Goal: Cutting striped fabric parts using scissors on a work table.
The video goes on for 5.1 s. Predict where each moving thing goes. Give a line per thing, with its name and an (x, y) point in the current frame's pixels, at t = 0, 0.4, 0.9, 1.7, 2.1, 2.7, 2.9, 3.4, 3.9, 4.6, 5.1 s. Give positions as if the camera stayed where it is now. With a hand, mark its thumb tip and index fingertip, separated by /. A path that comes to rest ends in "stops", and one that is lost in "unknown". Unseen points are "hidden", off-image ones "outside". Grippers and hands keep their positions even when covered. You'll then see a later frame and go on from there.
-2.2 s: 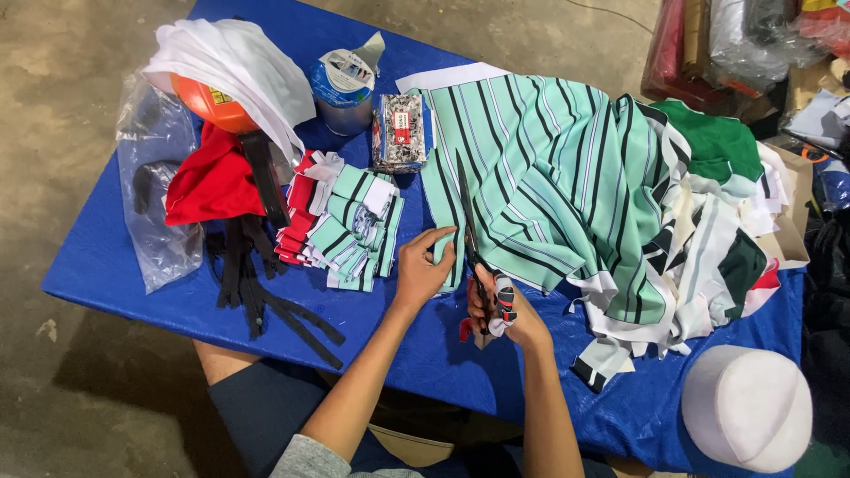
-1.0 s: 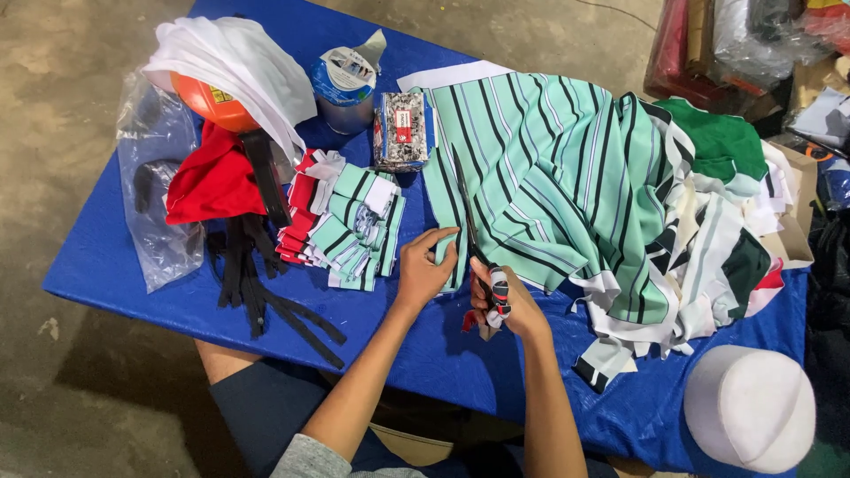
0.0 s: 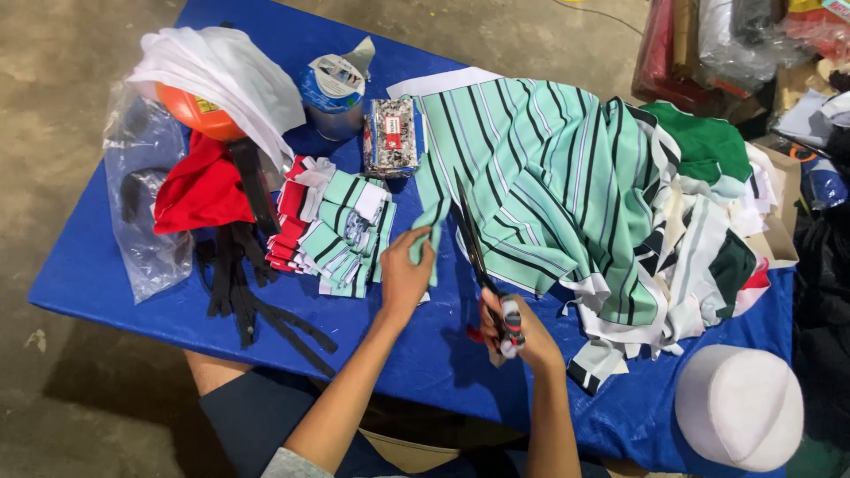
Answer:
large black scissors with cloth-wrapped handles: (479, 271) (506, 309) (495, 298) (484, 287) (484, 281) (483, 277) (483, 278) (482, 278) (477, 270) stops
left hand: (426, 246)/(433, 230) (468, 271)/(472, 241) (444, 191)/(418, 182) (449, 217)/(413, 205) (433, 212)/(415, 213) (433, 209)/(429, 202) (441, 219)/(443, 213) (445, 232)/(442, 214) (443, 232)/(434, 204) stops
right hand: (480, 291)/(485, 333) (509, 336)/(522, 380) (502, 322)/(513, 359) (495, 312)/(501, 347) (493, 307)/(493, 330) (494, 312)/(486, 319) (494, 313)/(484, 316) (493, 321)/(478, 313) (488, 309)/(470, 291) (487, 303)/(474, 282) (487, 304)/(473, 285)

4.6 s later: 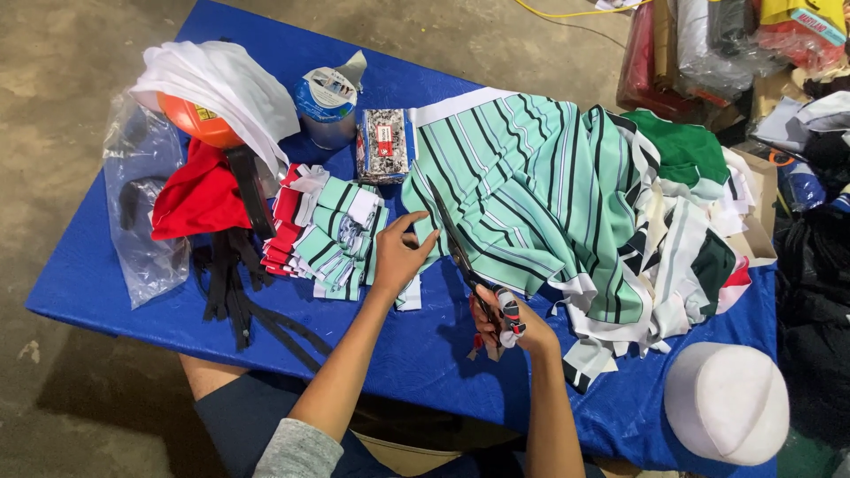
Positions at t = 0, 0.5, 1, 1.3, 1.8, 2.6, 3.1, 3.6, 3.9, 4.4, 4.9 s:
right hand: (477, 304)/(464, 283) (478, 305)/(463, 286) (473, 307)/(459, 289) (471, 305)/(457, 286) (464, 305)/(450, 288) (462, 313)/(447, 296) (458, 315)/(442, 299) stops

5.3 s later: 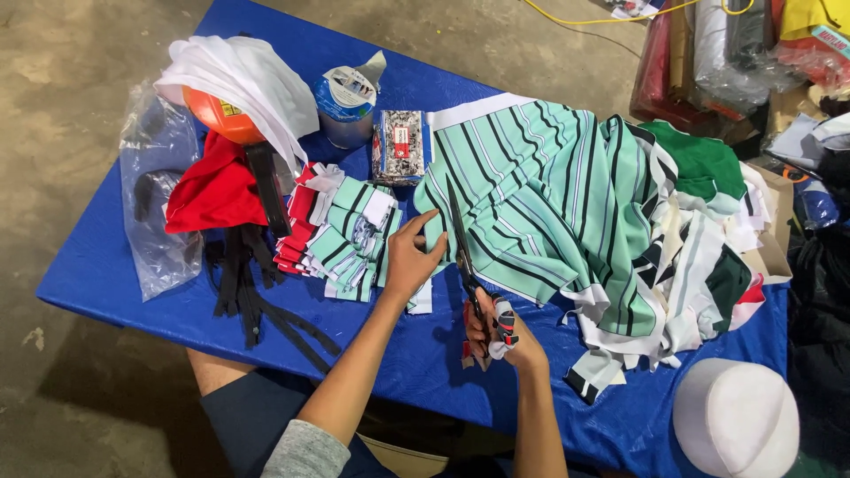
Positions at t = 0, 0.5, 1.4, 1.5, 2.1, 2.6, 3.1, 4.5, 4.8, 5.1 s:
large black scissors with cloth-wrapped handles: (467, 274) (468, 272) (467, 266) (467, 267) (466, 262) (465, 260) (465, 256) (533, 308) (530, 233) (517, 212)
left hand: (445, 236)/(439, 210) (444, 237)/(439, 210) (445, 238)/(439, 209) (445, 237)/(440, 209) (444, 237)/(440, 208) (443, 237)/(441, 210) (443, 237)/(441, 211) (476, 265)/(471, 237) (470, 260)/(476, 246) (445, 244)/(438, 229)
right hand: (466, 315)/(450, 301) (466, 310)/(451, 297) (468, 303)/(453, 291) (468, 304)/(453, 292) (466, 301)/(451, 291) (464, 297)/(450, 287) (466, 290)/(452, 280) (546, 338)/(546, 367) (509, 276)/(506, 283) (502, 259)/(498, 271)

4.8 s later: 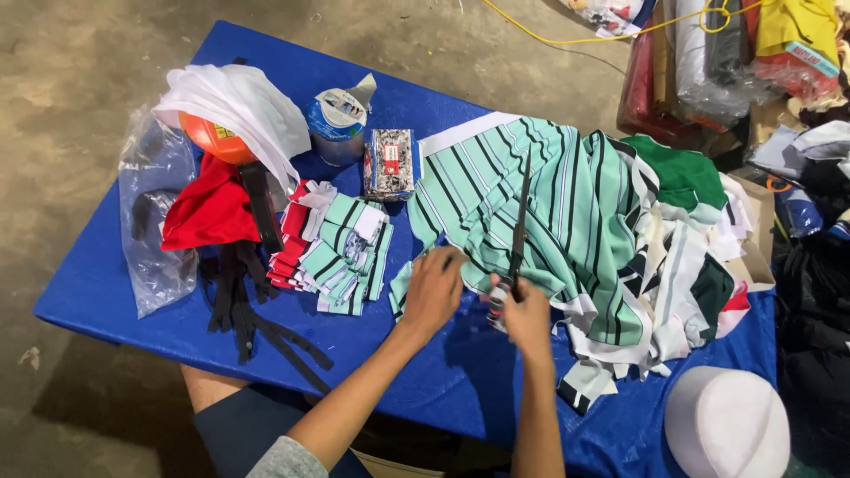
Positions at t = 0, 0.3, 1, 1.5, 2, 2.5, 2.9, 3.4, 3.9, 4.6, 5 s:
large black scissors with cloth-wrapped handles: (518, 246) (505, 225) (574, 251) (517, 211) (543, 235) (502, 309) (480, 339) (469, 353) (470, 353) (457, 306) (457, 319)
mint green striped fabric: (534, 218) (533, 219) (531, 220) (538, 221) (554, 228) (544, 229) stops
left hand: (460, 273)/(466, 259) (436, 258)/(429, 243) (424, 295)/(417, 287) (463, 232)/(452, 210) (493, 224)/(488, 204) (442, 256)/(431, 257) (442, 226)/(434, 218) (447, 239)/(426, 223) (441, 233)/(435, 227) (437, 228)/(427, 218) (432, 243)/(423, 234)
right hand: (498, 288)/(496, 295) (491, 271)/(487, 283) (553, 303)/(552, 306) (505, 257)/(503, 261) (509, 267)/(511, 287) (501, 331)/(500, 364) (495, 357)/(484, 389) (477, 372)/(471, 407) (478, 371)/(471, 408) (442, 331)/(438, 363) (476, 343)/(438, 367)

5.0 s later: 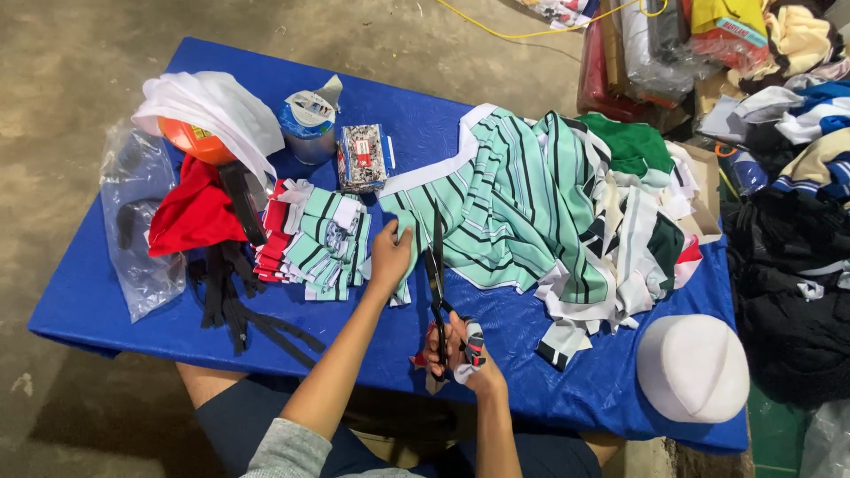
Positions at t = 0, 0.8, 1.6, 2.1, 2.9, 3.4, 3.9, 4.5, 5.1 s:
left hand: (406, 228)/(399, 221) (405, 242)/(398, 226) (412, 244)/(400, 240) (414, 246)/(399, 241) (410, 251)/(414, 245) (418, 255)/(416, 247) stops
right hand: (457, 317)/(424, 343) (432, 327)/(433, 346) (433, 345)/(419, 337) (442, 341)/(434, 340) (439, 322)/(441, 339) (442, 327)/(440, 335) (440, 328)/(449, 334) (437, 326)/(435, 329) (438, 326)/(437, 331)

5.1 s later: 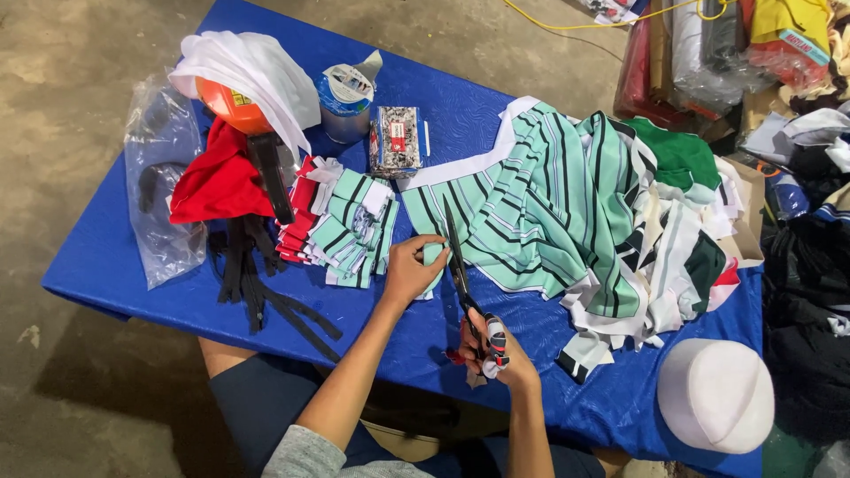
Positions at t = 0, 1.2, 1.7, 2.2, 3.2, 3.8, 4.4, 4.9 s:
large black scissors with cloth-wrapped handles: (461, 288) (461, 283) (461, 278) (463, 275) (440, 329) (431, 336) (435, 335) (435, 342)
mint green striped fabric: (539, 207) (539, 205) (538, 205) (539, 205) (538, 215) (537, 231) (538, 221) (536, 223)
left hand: (445, 249)/(446, 241) (447, 249)/(447, 241) (447, 252)/(448, 243) (442, 232)/(423, 215) (416, 286)/(422, 253) (403, 308)/(400, 264) (409, 282)/(403, 269) (406, 281)/(400, 264)
right hand: (459, 324)/(458, 329) (452, 326)/(449, 336) (454, 313)/(454, 324) (458, 302)/(460, 318) (455, 361)/(441, 381) (447, 369)/(431, 384) (448, 374)/(444, 393) (441, 388)/(440, 409)

